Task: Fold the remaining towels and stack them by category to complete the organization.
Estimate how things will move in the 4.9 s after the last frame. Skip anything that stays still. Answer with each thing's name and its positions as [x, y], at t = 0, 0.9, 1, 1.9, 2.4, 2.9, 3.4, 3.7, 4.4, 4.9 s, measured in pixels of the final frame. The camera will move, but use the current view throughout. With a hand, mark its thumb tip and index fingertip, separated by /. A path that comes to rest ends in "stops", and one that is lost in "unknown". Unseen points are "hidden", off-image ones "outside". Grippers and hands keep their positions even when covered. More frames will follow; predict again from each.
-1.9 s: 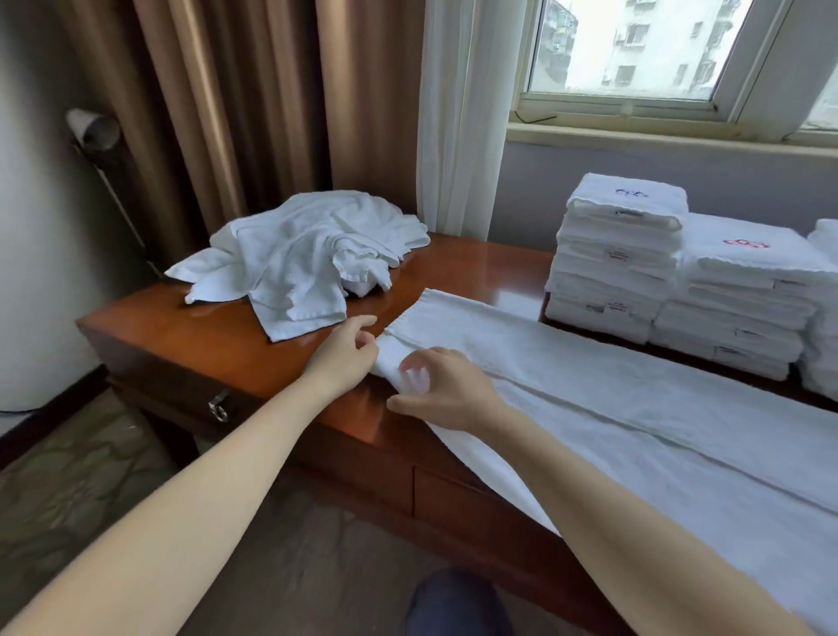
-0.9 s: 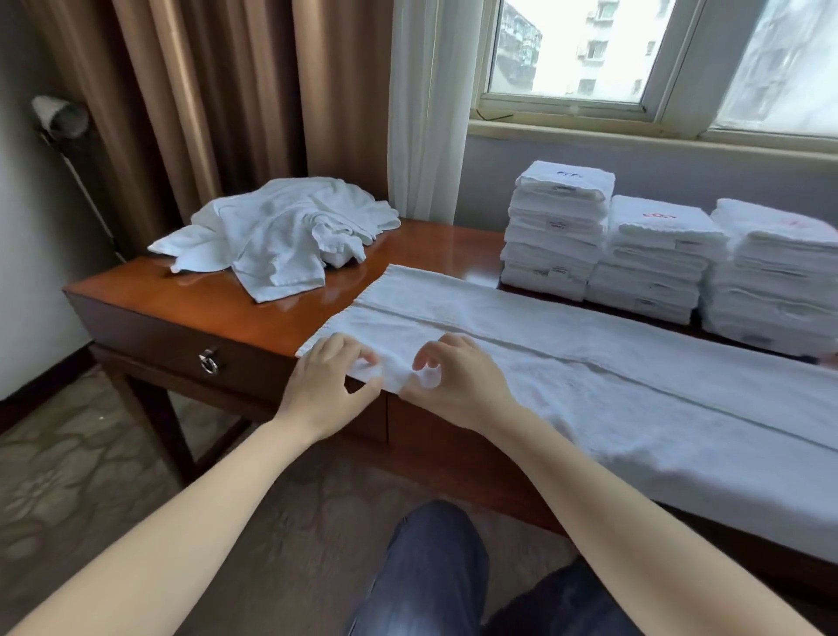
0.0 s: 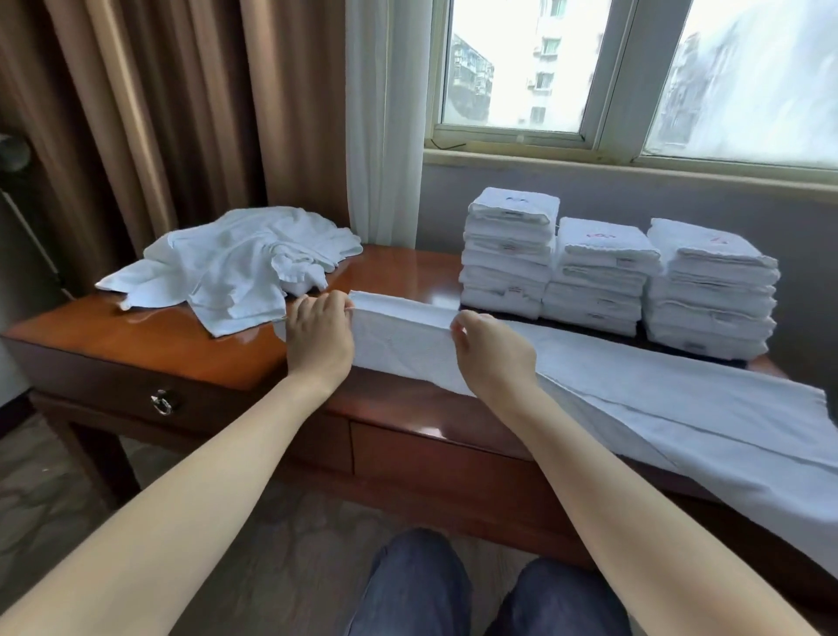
white towel with red flower logo: [557, 380] [572, 356] [569, 358] [530, 355] [527, 365] [567, 350] [550, 352] [547, 363] stops
left hand: [341, 308]/[344, 311] [403, 307]/[383, 290] [396, 307]/[378, 291] [532, 363]/[543, 349] [616, 416]/[635, 405] [630, 352]/[632, 352] [626, 359]/[637, 358] [643, 384]/[644, 363] [501, 342]/[501, 321] [384, 336]/[384, 320]
right hand: [472, 328]/[461, 333] [477, 312]/[473, 315] [472, 314]/[468, 316] [578, 386]/[568, 357] [694, 449]/[672, 427] [760, 371]/[736, 363] [656, 382]/[651, 365] [666, 384]/[663, 364] [528, 349]/[527, 325] [411, 346]/[417, 330]

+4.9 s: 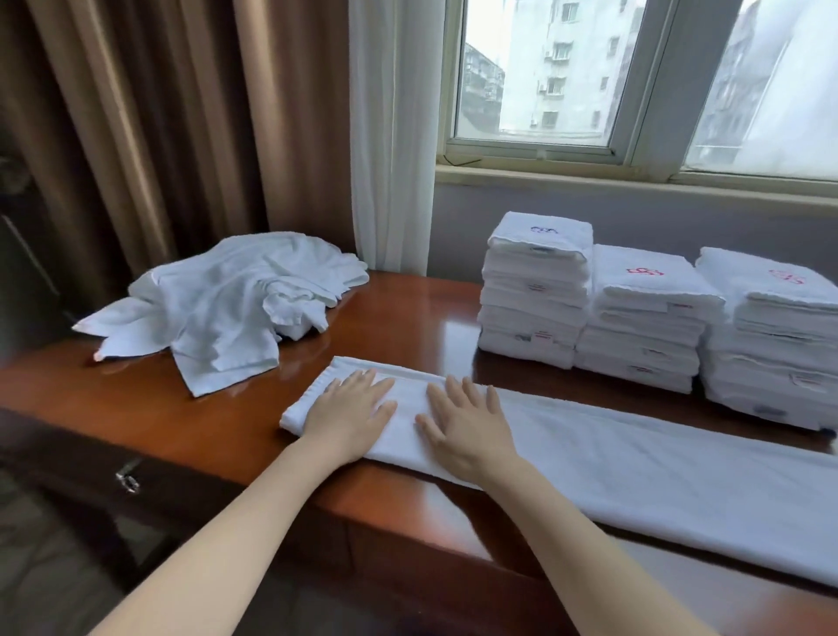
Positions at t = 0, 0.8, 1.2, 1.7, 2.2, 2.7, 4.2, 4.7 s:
white towel with red flower logo: [596, 466] [585, 454] [632, 469] [707, 491] [696, 484] [705, 489] [554, 441] [570, 447]
left hand: [391, 396]/[391, 373] [336, 380]/[318, 379] [405, 334]/[387, 300] [630, 380]/[615, 357] [561, 410]/[575, 397] [594, 444]/[577, 399] [765, 505]/[765, 473] [791, 461]/[805, 457]
right hand: [422, 411]/[430, 387] [419, 416]/[428, 381] [451, 384]/[446, 367] [614, 373]/[580, 378] [648, 437]/[642, 401] [624, 449]/[625, 408] [810, 492]/[827, 468] [815, 462]/[811, 439]

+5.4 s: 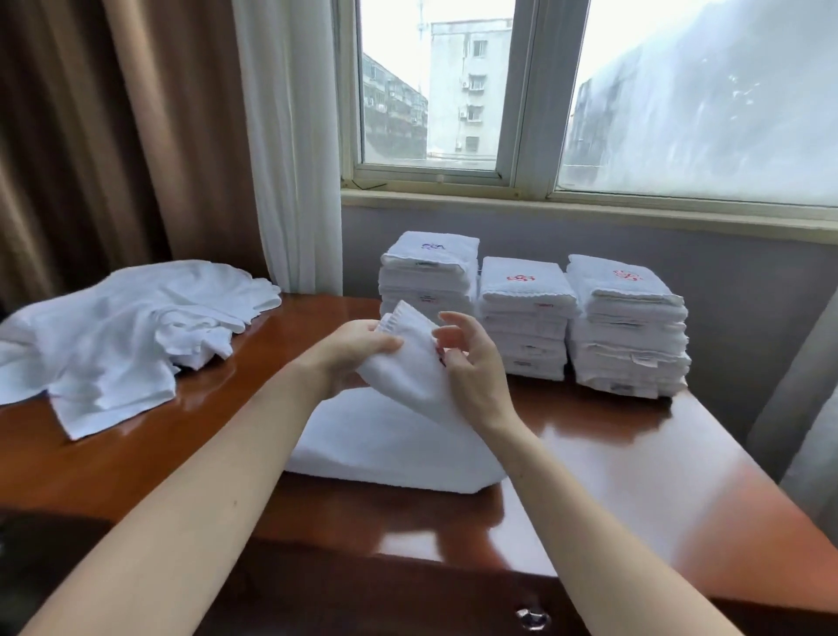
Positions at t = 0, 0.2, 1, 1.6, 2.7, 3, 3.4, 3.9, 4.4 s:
white towel with red flower logo: [406, 426] [381, 424] [383, 429] [382, 427] [461, 469] [459, 473] [464, 449] [520, 288] [539, 229]
left hand: [405, 342]/[408, 339] [350, 350]/[351, 346] [346, 388]/[360, 376] [342, 397]/[347, 381] [401, 469]/[412, 419] [404, 488]/[417, 422] [408, 484]/[422, 391] [457, 325]/[471, 244] [489, 250]/[505, 195]
right hand: [452, 354]/[435, 318] [397, 361]/[393, 340] [373, 411]/[384, 383] [430, 399]/[425, 381] [508, 471]/[508, 418] [518, 489]/[500, 423] [534, 492]/[516, 403] [587, 331]/[575, 247] [589, 246]/[579, 199]

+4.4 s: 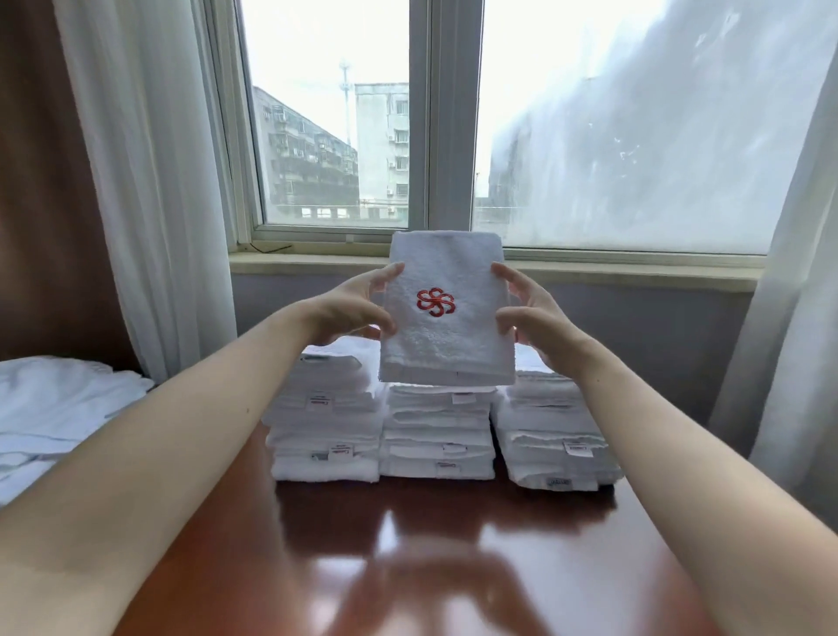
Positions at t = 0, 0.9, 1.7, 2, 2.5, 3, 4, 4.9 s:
white towel with red flower logo: [446, 308] [434, 338] [442, 343] stops
white towel with red flower logo: [39, 413] [39, 413] [39, 413] [39, 413] outside outside outside outside
left hand: [390, 337]/[405, 270] [408, 345]/[412, 344] outside/[10, 480] outside outside outside [56, 576]/[13, 605] [223, 635]/outside
right hand: [502, 329]/[487, 271] [467, 335]/[456, 319] [72, 482]/[38, 472] outside outside outside [142, 573]/[117, 569] [286, 609]/[269, 602]

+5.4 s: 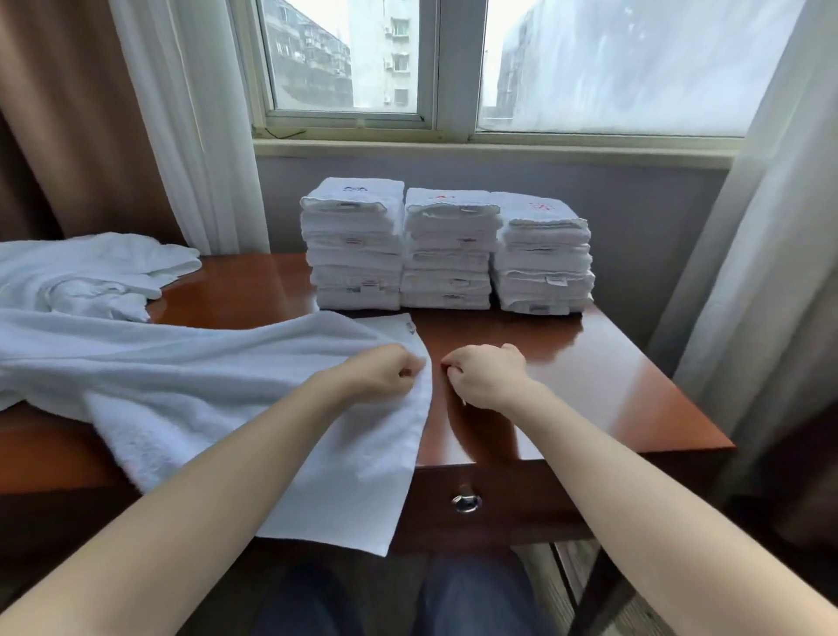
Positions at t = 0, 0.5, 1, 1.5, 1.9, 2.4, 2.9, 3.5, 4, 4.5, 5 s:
white towel with red flower logo: [196, 400] [197, 389] [320, 393] [341, 387] [326, 383] [327, 375] [329, 407] [347, 391] [409, 368] stops
left hand: [397, 376]/[394, 383] [367, 372]/[372, 351] [489, 365]/[485, 354] [423, 323]/[428, 302] [402, 293]/[402, 294] [430, 289]/[427, 272] [461, 360]/[451, 363] [484, 364]/[484, 349] [518, 340]/[513, 321] [450, 317]/[458, 308] [245, 334]/[254, 324]
right hand: [455, 362]/[437, 363] [409, 367]/[418, 371] [546, 351]/[542, 345] [503, 325]/[492, 306] [451, 321]/[432, 309] [503, 296]/[511, 291] [530, 381]/[554, 355] [518, 363]/[528, 344] [549, 339]/[551, 322] [487, 317]/[479, 297] [288, 321]/[276, 311]

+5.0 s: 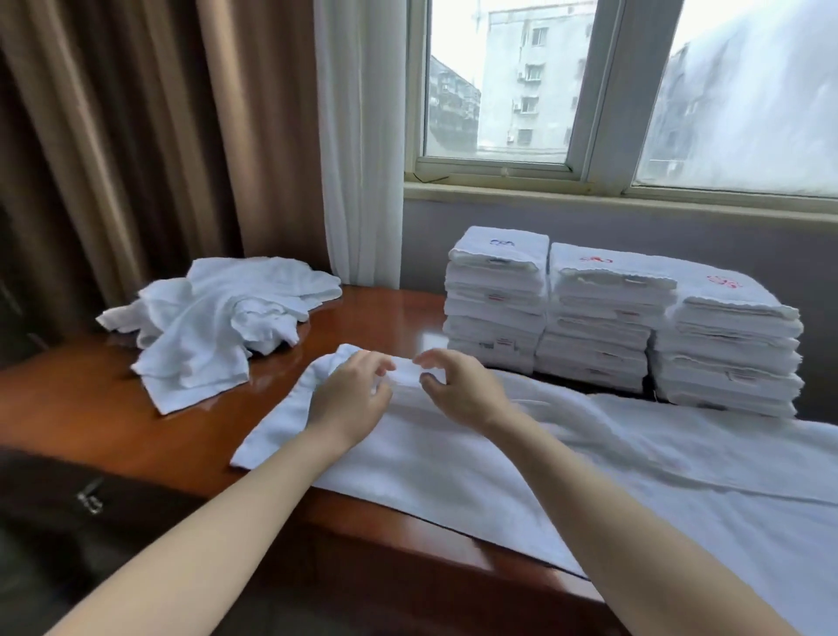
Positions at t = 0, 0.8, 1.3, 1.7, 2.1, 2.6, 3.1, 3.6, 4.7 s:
white towel with red flower logo: [570, 466] [522, 442] [530, 442] [524, 453] [551, 451] [557, 448] [563, 448] [551, 467] [551, 467]
left hand: [384, 378]/[393, 369] [338, 381]/[331, 358] [324, 329]/[331, 337] [311, 323]/[311, 349] [375, 354]/[390, 342] [382, 320]/[384, 325] [362, 308]/[378, 283] [418, 415]/[399, 366] [329, 380]/[335, 380]
right hand: [425, 372]/[414, 360] [368, 381]/[352, 365] [403, 340]/[393, 337] [374, 352]/[379, 363] [435, 359]/[429, 366] [438, 348]/[454, 356] [455, 340]/[454, 324] [445, 409]/[451, 386] [379, 403]/[378, 398]

